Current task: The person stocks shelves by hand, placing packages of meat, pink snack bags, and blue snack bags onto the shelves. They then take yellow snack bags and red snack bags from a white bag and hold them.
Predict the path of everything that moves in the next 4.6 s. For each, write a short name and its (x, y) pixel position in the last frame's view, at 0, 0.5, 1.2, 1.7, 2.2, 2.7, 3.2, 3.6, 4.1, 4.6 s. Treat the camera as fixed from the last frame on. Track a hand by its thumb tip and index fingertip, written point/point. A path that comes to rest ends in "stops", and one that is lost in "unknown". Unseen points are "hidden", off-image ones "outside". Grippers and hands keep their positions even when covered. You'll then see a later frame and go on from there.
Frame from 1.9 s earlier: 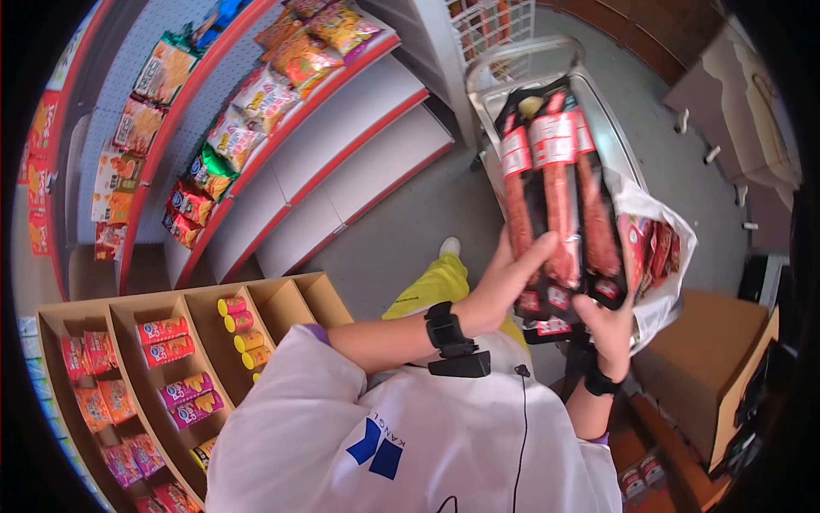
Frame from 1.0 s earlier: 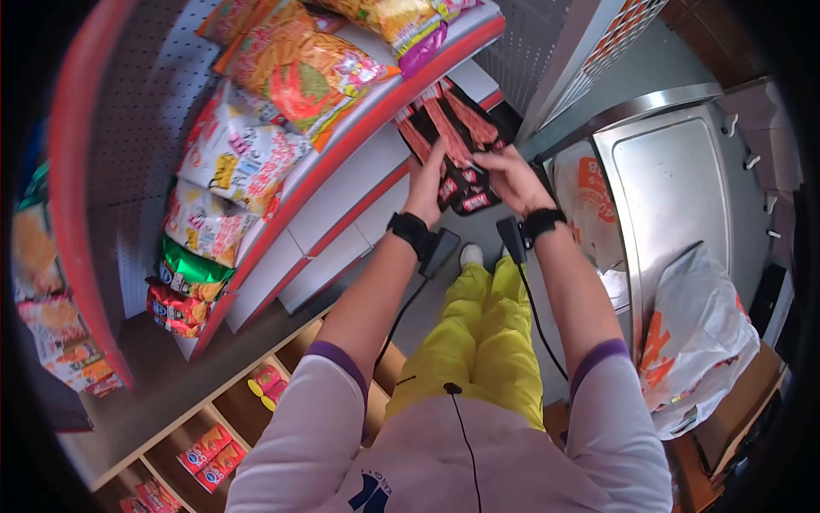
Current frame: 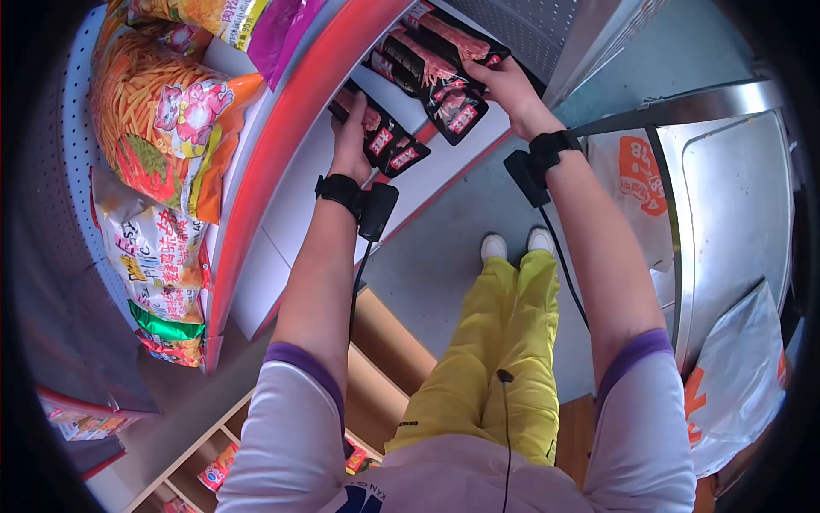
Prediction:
black and red meat stick packages: (416, 87) (415, 81) (413, 82) (410, 77) (411, 60) (400, 71) (397, 71) (400, 85) stops
left hand: (364, 96)/(360, 105) (384, 114)/(348, 99) (419, 150)/(365, 104) (457, 124)/(406, 78) (427, 109)/(389, 70) (400, 154)/(346, 113) (387, 152)/(347, 110) (378, 178)/(325, 144) (474, 357)/(475, 329) (433, 309)/(432, 290)
right hand: (473, 65)/(475, 59) (470, 67)/(503, 43) (462, 86)/(457, 55) (473, 94)/(460, 70) (476, 96)/(456, 79) (477, 73)/(461, 57) (471, 60)/(465, 36) (527, 191)/(527, 171) (589, 340)/(589, 335) (596, 458)/(600, 447)

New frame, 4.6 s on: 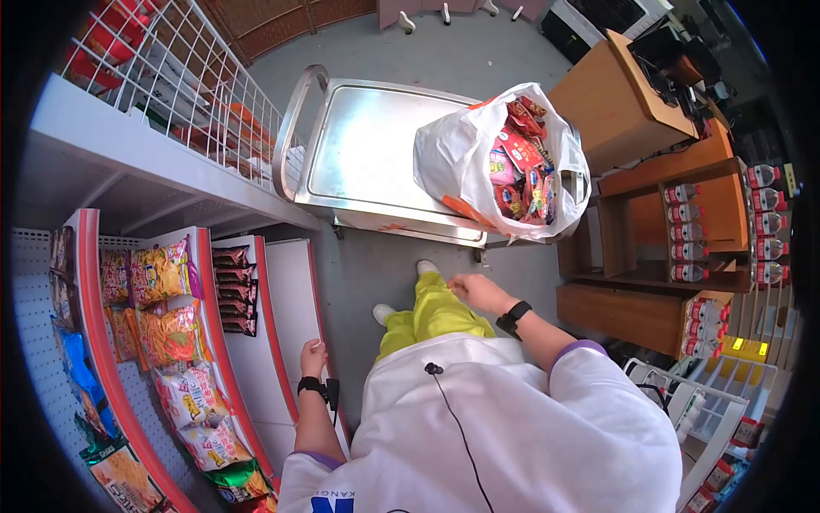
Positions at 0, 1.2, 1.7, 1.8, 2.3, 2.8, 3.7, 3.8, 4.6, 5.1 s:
pink snack bags: (501, 164) (501, 164) (501, 164) (501, 164) (501, 164) (501, 164) (501, 164) (501, 164) (493, 153) (495, 146)
flat red packet: (519, 149) (519, 149) (519, 149) (519, 149) (515, 148) (512, 137) (509, 124) (509, 123) hidden hidden
left hand: (323, 343)/(319, 340) (424, 334)/(412, 331) (432, 328)/(419, 324) (430, 331)/(418, 326) (429, 333)/(417, 330) (427, 336)/(416, 333) (430, 338)/(417, 336) (430, 339)/(417, 337) (436, 336)/(422, 335) (438, 333)/(423, 331)
right hand: (455, 290)/(452, 286) (551, 191)/(536, 177) (525, 195)/(512, 183) (523, 196)/(511, 182) (531, 154)/(527, 142) (526, 166)/(523, 159) (528, 142)/(521, 126) (525, 147)/(518, 130) (491, 156)/(483, 139) (497, 150)/(490, 128)

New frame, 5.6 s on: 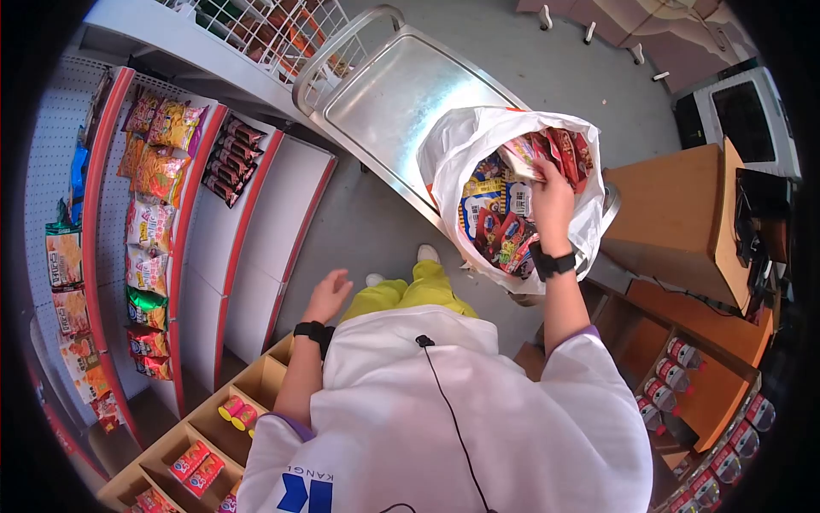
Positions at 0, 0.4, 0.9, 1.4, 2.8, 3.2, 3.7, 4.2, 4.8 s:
pink snack bags: (523, 156) (557, 176) (443, 186) (347, 227) (288, 257) (238, 269) (222, 229) (228, 218) (222, 215)
left hand: (351, 286)/(345, 273) (489, 281)/(487, 198) (423, 231)/(439, 204) (314, 244)/(345, 211) (287, 269)/(299, 248) (240, 274)/(244, 266) (211, 227)/(212, 226) (222, 217)/(213, 222) (235, 260)/(227, 257)
right hand: (541, 179)/(538, 161) (595, 193)/(599, 176) (430, 262)/(439, 219) (382, 298)/(355, 278) (326, 242)/(324, 227) (316, 253)/(319, 244) (366, 308)/(369, 305) (370, 310)/(371, 308) (373, 307)/(374, 302)

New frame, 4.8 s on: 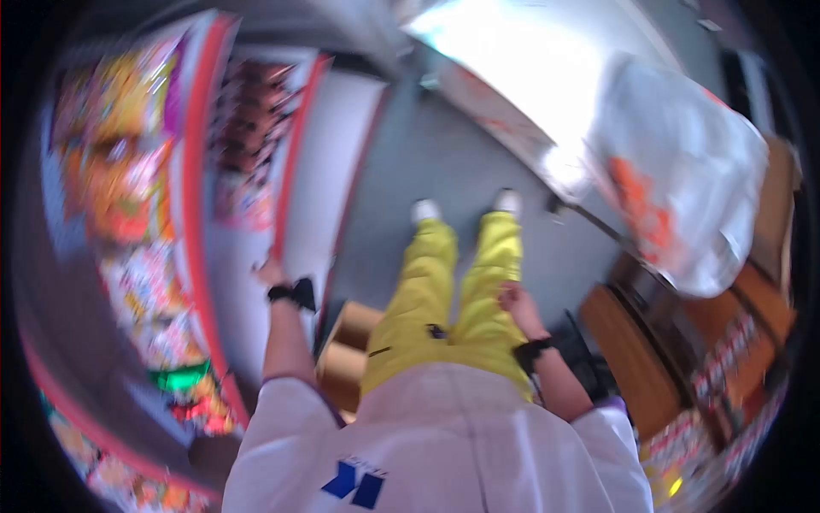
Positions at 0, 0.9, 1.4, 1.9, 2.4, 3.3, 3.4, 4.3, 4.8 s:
left hand: (275, 253)/(261, 252) (313, 242)/(306, 243) (237, 211)/(246, 229) (238, 208)/(241, 211) (237, 204)/(225, 214) (239, 205)/(238, 213) (238, 205)/(235, 215) (364, 250)/(360, 243) (483, 291)/(470, 277)
right hand: (503, 296)/(500, 288) (587, 313)/(586, 307) (532, 316)/(529, 316) (513, 298)/(509, 297) (509, 295)/(507, 295) (504, 291)/(502, 292) (505, 290)/(502, 290) (630, 318)/(625, 311) (727, 258)/(733, 238)

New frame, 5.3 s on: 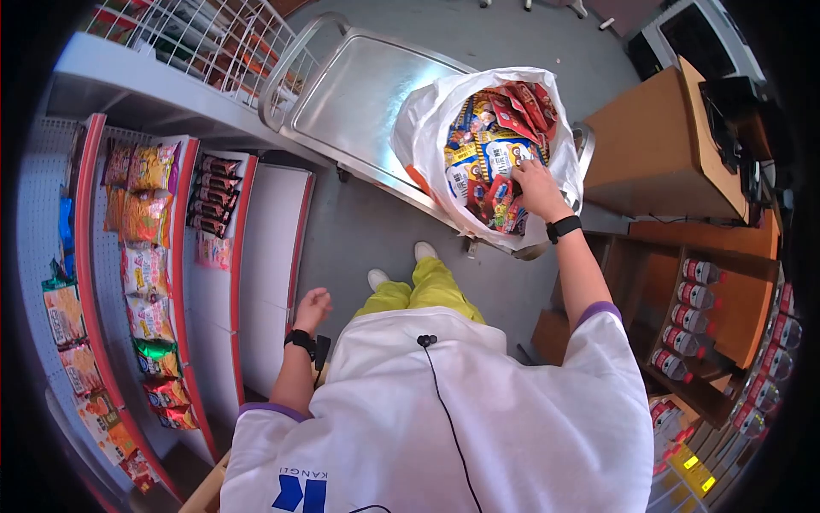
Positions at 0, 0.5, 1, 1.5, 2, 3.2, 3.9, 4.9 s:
red and black cartoon snack bags: (501, 203) (509, 132) (345, 215) (312, 250) (285, 294) (219, 285) (211, 283) (211, 283)
left hand: (328, 295)/(326, 291) (356, 267)/(353, 249) (332, 235)/(320, 214) (313, 273)/(296, 245) (277, 309)/(277, 295) (211, 292)/(212, 293) (244, 318)/(243, 318) (339, 292)/(336, 285)
right hand: (524, 190)/(517, 179) (540, 144)/(535, 118) (367, 213)/(361, 184) (330, 235)/(321, 215) (300, 271)/(298, 255) (347, 306)/(348, 304) (347, 302)/(349, 299) (507, 179)/(510, 179)

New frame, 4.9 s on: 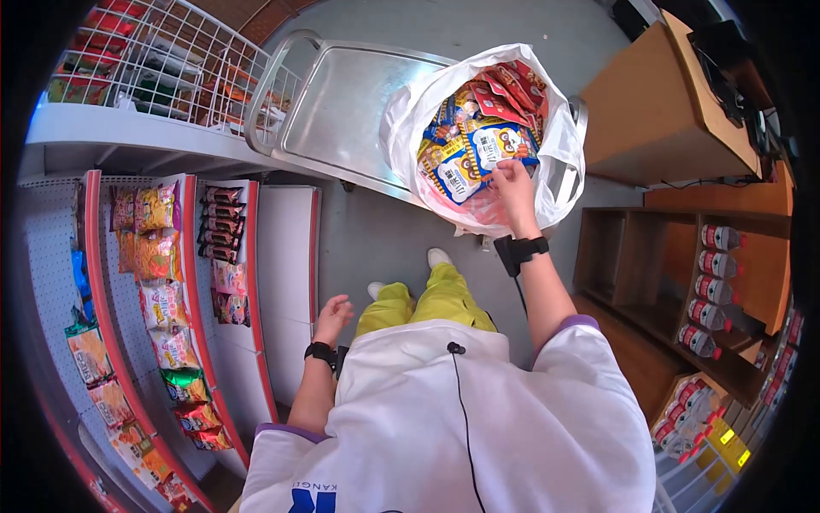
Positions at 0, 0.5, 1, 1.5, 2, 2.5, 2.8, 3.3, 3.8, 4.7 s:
blue and yellow raccoon snack bags: (484, 156) (483, 157) (478, 154) (483, 151) (403, 178) (316, 239) (311, 261) (300, 272) (280, 296) (264, 305)
left hand: (348, 304)/(346, 297) (348, 313)/(347, 307) (369, 298)/(366, 287) (436, 287)/(433, 253) (385, 216)/(378, 186) (274, 254)/(289, 225) (281, 264)/(278, 235) (261, 286)/(256, 266) (253, 313)/(241, 295) (241, 329)/(243, 312)
right hand: (499, 168)/(503, 167) (508, 154)/(499, 164) (506, 139)/(500, 148) (537, 163)/(517, 156) (443, 207)/(432, 186) (381, 219)/(350, 216) (366, 252)/(336, 219) (338, 288)/(328, 243) (313, 303)/(302, 261) (292, 306)/(285, 274)

